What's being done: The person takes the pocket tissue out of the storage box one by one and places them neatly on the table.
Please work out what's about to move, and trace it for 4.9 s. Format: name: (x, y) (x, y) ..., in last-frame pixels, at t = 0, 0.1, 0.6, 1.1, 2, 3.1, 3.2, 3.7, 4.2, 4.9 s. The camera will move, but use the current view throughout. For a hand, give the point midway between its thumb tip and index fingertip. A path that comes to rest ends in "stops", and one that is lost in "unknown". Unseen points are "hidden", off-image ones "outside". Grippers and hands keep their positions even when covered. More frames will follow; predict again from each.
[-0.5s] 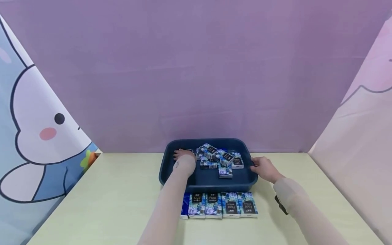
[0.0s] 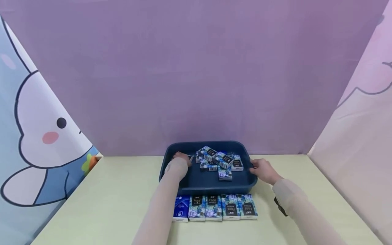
blue floral tissue pack: (189, 159) (188, 159) (184, 153) (186, 158) (176, 210) outside outside (178, 239) stops
left hand: (183, 159) (183, 159) (181, 151) (186, 156) (178, 205) outside outside (179, 241) (179, 237) (187, 229)

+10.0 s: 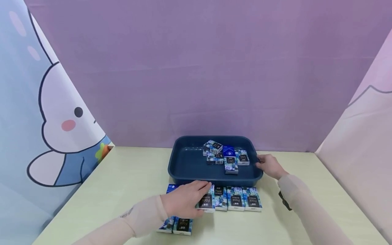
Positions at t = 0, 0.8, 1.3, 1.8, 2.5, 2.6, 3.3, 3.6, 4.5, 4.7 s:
blue floral tissue pack: (206, 199) (205, 221) (207, 229) (206, 229) (204, 222) stops
left hand: (208, 199) (207, 221) (210, 231) (209, 231) (204, 225) (204, 224) (204, 223) (211, 206) (230, 166) (229, 169)

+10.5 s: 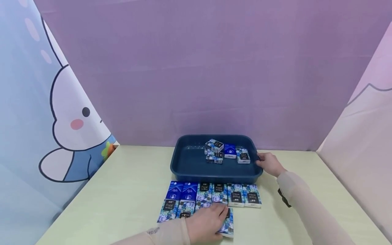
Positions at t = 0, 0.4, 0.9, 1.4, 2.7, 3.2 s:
blue floral tissue pack: (226, 223) (224, 222) (222, 217) stops
left hand: (226, 224) (224, 225) (221, 219) (220, 220) (229, 175) (236, 154)

